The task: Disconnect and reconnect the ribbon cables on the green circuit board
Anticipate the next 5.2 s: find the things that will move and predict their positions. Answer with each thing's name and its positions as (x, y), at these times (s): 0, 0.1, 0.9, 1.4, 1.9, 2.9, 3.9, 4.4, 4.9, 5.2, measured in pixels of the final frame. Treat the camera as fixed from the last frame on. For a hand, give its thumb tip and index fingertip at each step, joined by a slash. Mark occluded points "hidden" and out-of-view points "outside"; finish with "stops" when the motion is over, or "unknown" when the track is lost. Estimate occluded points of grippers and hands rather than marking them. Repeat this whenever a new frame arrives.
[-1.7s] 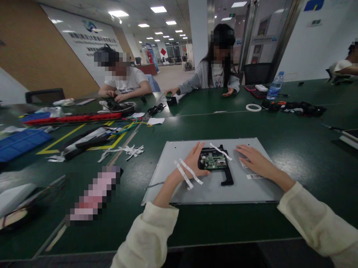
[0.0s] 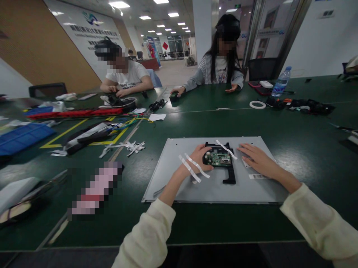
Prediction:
grey cable bundle: (159, 192) (159, 192) (159, 192) (194, 158) (195, 157) hidden hidden hidden hidden hidden
white tape strip: (197, 165) (199, 166) (196, 170) (190, 168) (189, 168) (196, 167) (194, 167) (194, 167) (205, 160) (210, 157)
white tape strip: (190, 169) (192, 171) (191, 177) (185, 175) (185, 174) (188, 170) (187, 170) (187, 170) (198, 165) (204, 161)
left hand: (212, 169)/(213, 150) (213, 169)/(213, 151) (205, 167)/(202, 151) (196, 166)/(198, 157) (191, 165)/(195, 161) (214, 168)/(213, 150) (215, 165)/(216, 149) (214, 166)/(217, 154) (217, 149)/(220, 142) (216, 148)/(220, 141)
right hand: (244, 159)/(237, 149) (244, 159)/(237, 149) (244, 159)/(237, 149) (244, 159)/(237, 150) (244, 159)/(237, 149) (244, 159)/(237, 149) (243, 158)/(237, 149) (239, 159)/(231, 151) (237, 158)/(231, 157) (238, 158)/(232, 156)

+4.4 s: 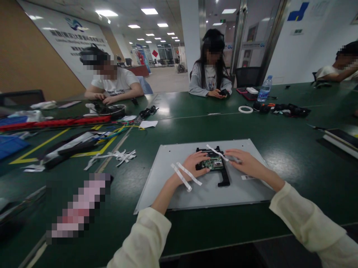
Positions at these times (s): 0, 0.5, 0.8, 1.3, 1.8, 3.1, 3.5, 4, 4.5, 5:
white tape strip: (189, 173) (199, 166) (204, 162) (205, 162) (206, 163) (208, 168) (216, 162) (226, 164) (227, 174) (227, 175)
white tape strip: (181, 177) (192, 171) (199, 167) (200, 168) (202, 169) (206, 177) (198, 172) (195, 179) (207, 198) (208, 199)
left hand: (208, 171)/(210, 159) (210, 154)/(213, 147) (210, 153)/(213, 146) (210, 154)/(214, 148) (210, 154)/(214, 148) (215, 152)/(215, 142) (210, 147)/(210, 142) (223, 164)/(218, 173) (222, 173)/(218, 178) (219, 174)/(217, 178)
right hand: (232, 163)/(223, 155) (229, 161)/(224, 160) (230, 161)/(225, 160) (229, 164)/(224, 163) (232, 164)/(227, 164) (223, 171)/(223, 176) (230, 162)/(233, 170) (234, 161)/(241, 169) (234, 170)/(241, 175) (232, 170)/(239, 175)

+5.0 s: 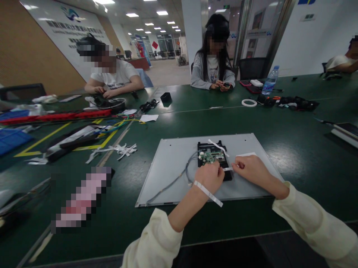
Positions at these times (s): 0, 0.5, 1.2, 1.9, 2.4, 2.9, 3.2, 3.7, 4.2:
white tape strip: (209, 194) (210, 194) (211, 194) (210, 193) (208, 190) (206, 190) (205, 189) (201, 183) (195, 182)
left hand: (220, 168)/(218, 173) (220, 170)/(217, 173) (220, 170)/(217, 172) (221, 169)/(217, 171) (222, 170)/(214, 172) (214, 171)/(211, 173) (216, 170)/(214, 174) (217, 167)/(216, 174) (214, 164)/(214, 171)
right hand: (234, 164)/(240, 169) (232, 166)/(238, 170) (234, 165)/(239, 170) (234, 165)/(239, 170) (232, 165)/(239, 167) (240, 162)/(244, 164) (239, 160)/(241, 162) (225, 191)/(214, 186) (217, 197)/(210, 199)

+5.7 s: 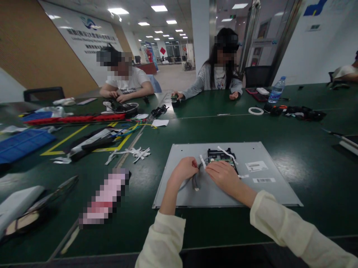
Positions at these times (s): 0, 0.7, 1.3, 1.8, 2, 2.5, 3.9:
white tape strip: (202, 162) (201, 159) (201, 161) (202, 162) (202, 162) (201, 162) (197, 167)
left hand: (194, 170)/(197, 169) (191, 165)/(193, 165) (192, 166)/(189, 168) (195, 180)/(190, 177) (189, 179)/(186, 180) (191, 177)/(189, 182) (195, 167)/(198, 165)
right hand: (209, 173)/(206, 172) (209, 171)/(204, 170) (208, 173)/(203, 173) (209, 174)/(204, 172) (209, 174)/(204, 172) (209, 174)/(204, 172) (203, 179)/(201, 179)

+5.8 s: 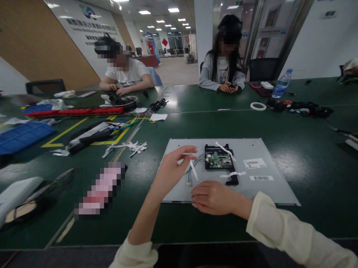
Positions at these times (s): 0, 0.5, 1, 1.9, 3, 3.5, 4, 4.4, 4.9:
grey flat display panel: (220, 170) (220, 170) (220, 170) (240, 160) (286, 157) (297, 154) (300, 154) stops
green circuit board on black bracket: (219, 160) (219, 160) (219, 160) (231, 149) (277, 145) (294, 145) (299, 145) (302, 144) (304, 144)
grey cable bundle: (189, 168) (189, 168) (194, 160) (201, 148) (246, 130) (264, 130) (266, 129) stops
white tape strip: (226, 150) (226, 150) (226, 150) (238, 144) hidden hidden hidden hidden hidden
white tape strip: (233, 174) (233, 174) (233, 174) (239, 162) (278, 158) hidden hidden hidden hidden
white tape strip: (194, 170) (194, 170) (199, 160) (207, 144) (255, 131) (272, 131) (275, 131) stops
right hand: (195, 208)/(195, 204) (196, 207)/(196, 203) (197, 207)/(196, 203) (204, 169)/(197, 159) (242, 142)/(243, 135) (257, 138)/(256, 134) (259, 137)/(260, 132) (262, 140)/(269, 135) (266, 138)/(274, 136)

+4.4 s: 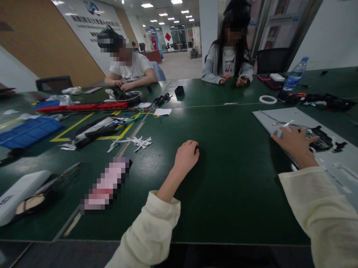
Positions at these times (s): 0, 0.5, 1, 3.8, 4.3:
green circuit board on black bracket: (318, 139) (320, 139) (323, 139) (311, 114) (233, 141)
grey cable bundle: (278, 122) (281, 121) (283, 120) (284, 104) (206, 145)
white tape strip: hidden hidden hidden (332, 113) (240, 129)
white tape strip: hidden hidden hidden (308, 125) (247, 153)
white tape strip: (289, 124) (290, 123) (292, 122) hidden (296, 120)
left hand: (198, 149)/(199, 146) (198, 149)/(199, 146) (197, 150)/(199, 146) (198, 149)/(199, 146) (198, 142)/(199, 136)
right hand: (272, 134)/(280, 130) (277, 133)/(285, 131) (280, 131)/(288, 130) (321, 124)/(323, 126) (242, 140)/(239, 135)

